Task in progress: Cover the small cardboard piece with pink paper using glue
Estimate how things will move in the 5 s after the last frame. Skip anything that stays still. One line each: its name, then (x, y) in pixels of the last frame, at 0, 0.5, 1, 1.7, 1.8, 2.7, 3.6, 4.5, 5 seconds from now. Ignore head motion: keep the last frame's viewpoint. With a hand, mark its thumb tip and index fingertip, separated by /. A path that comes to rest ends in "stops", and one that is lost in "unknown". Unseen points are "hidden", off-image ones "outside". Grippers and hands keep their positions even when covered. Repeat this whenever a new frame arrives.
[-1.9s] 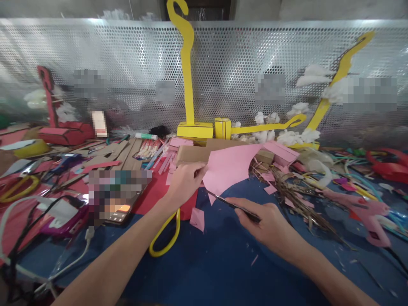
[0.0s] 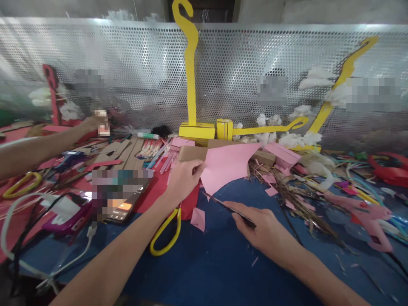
pink paper sheet: (226, 166) (220, 160) (230, 175) (229, 183) (226, 185) (225, 192) (229, 209) (231, 214) (231, 214)
slim dark-handled scissors: (232, 211) (234, 215) (249, 195) (248, 187) (250, 193) (248, 186) (238, 192) (239, 194) (235, 196)
left hand: (205, 165)/(202, 175) (198, 159)/(194, 170) (207, 167)/(204, 176) (210, 171)/(208, 177) (211, 172)/(209, 178) (209, 176)/(208, 182) (209, 176)/(210, 182) (214, 180)/(216, 183) (212, 179)/(215, 183)
right hand: (236, 215)/(223, 203) (237, 218)/(224, 209) (251, 202)/(245, 190) (252, 196)/(244, 184) (250, 197)/(241, 183) (252, 194)/(244, 181) (241, 196)/(233, 186) (243, 196)/(234, 186) (240, 202)/(229, 189)

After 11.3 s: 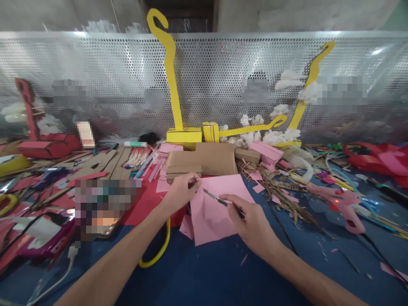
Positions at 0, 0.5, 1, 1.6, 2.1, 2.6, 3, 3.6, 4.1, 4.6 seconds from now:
pink paper sheet: (221, 209) (217, 214) (218, 218) (219, 218) (219, 218) (220, 215) (220, 213) (221, 210) (217, 207) (216, 206)
slim dark-handled scissors: (225, 203) (228, 207) (217, 206) (216, 203) (217, 203) (219, 201) (222, 201) (223, 200) (233, 197) (225, 190)
right hand: (230, 204)/(219, 199) (238, 211)/(224, 204) (232, 214)/(216, 207) (233, 210)/(216, 205) (234, 208)/(218, 204) (238, 206)/(220, 202) (242, 205)/(223, 202) (242, 205)/(222, 201) (243, 202)/(230, 197) (234, 195)/(226, 188)

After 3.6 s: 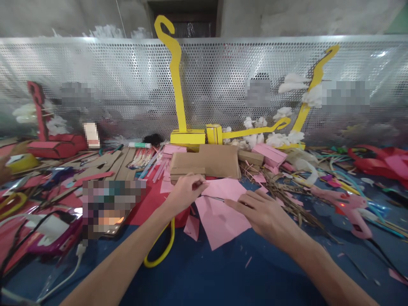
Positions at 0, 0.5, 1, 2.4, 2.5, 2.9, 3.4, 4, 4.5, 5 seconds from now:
pink paper sheet: (225, 212) (221, 208) (220, 207) (228, 220) (228, 220) (228, 220) (227, 222) (227, 221) (219, 206) (207, 242)
slim dark-handled scissors: (227, 201) (237, 199) (229, 192) (242, 178) (240, 178) (239, 179) (225, 192) (234, 180) (233, 182) (251, 180)
left hand: (207, 184)/(205, 188) (202, 178)/(201, 185) (203, 178)/(202, 183) (197, 175)/(204, 169) (192, 173)/(198, 169) (190, 184)/(189, 167) (210, 195)/(206, 195) (213, 207)/(206, 199) (205, 186)/(206, 187) (198, 209)/(202, 194)
right hand: (246, 207)/(226, 203) (248, 204)/(234, 199) (238, 196)/(230, 190) (247, 187)/(243, 177) (247, 187)/(242, 178) (245, 188)/(241, 179) (233, 194)/(230, 188) (240, 192)/(242, 184) (240, 190)/(240, 181) (249, 189)/(249, 180)

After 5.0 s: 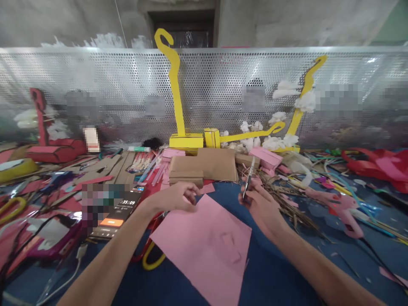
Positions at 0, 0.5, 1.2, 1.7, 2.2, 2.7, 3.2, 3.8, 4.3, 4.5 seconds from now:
pink paper sheet: (205, 245) (204, 231) (208, 224) (186, 198) (181, 192) (181, 191) (181, 190) (185, 201) (211, 234) (212, 237)
slim dark-handled scissors: (247, 183) (228, 196) (231, 200) (234, 191) (233, 194) (233, 194) (230, 195) (228, 197) (225, 202) (225, 203)
left hand: (197, 211)/(200, 197) (200, 201)/(203, 187) (200, 193)/(200, 196) (180, 177)/(176, 181) (172, 178)/(170, 182) (171, 178)/(169, 182) (172, 178)/(169, 182) (178, 180)/(175, 184) (203, 198)/(203, 200) (204, 202)/(203, 202)
right hand: (246, 192)/(246, 182) (228, 202)/(224, 207) (229, 204)/(223, 195) (235, 196)/(231, 190) (233, 196)/(229, 190) (233, 197)/(229, 191) (233, 198)/(228, 192) (230, 200)/(226, 195) (228, 208)/(221, 197) (228, 207)/(221, 199)

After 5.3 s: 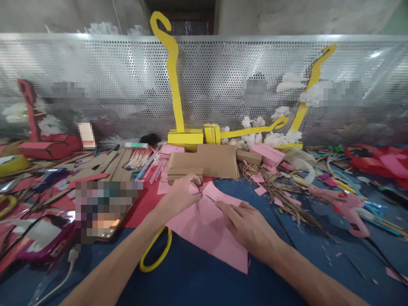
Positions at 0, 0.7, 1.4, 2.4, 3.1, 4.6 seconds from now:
pink paper sheet: (210, 224) (211, 216) (212, 216) (210, 215) (209, 214) (205, 211)
left hand: (199, 194)/(201, 186) (196, 189)/(197, 181) (196, 190)/(200, 182) (195, 187)/(196, 179) stops

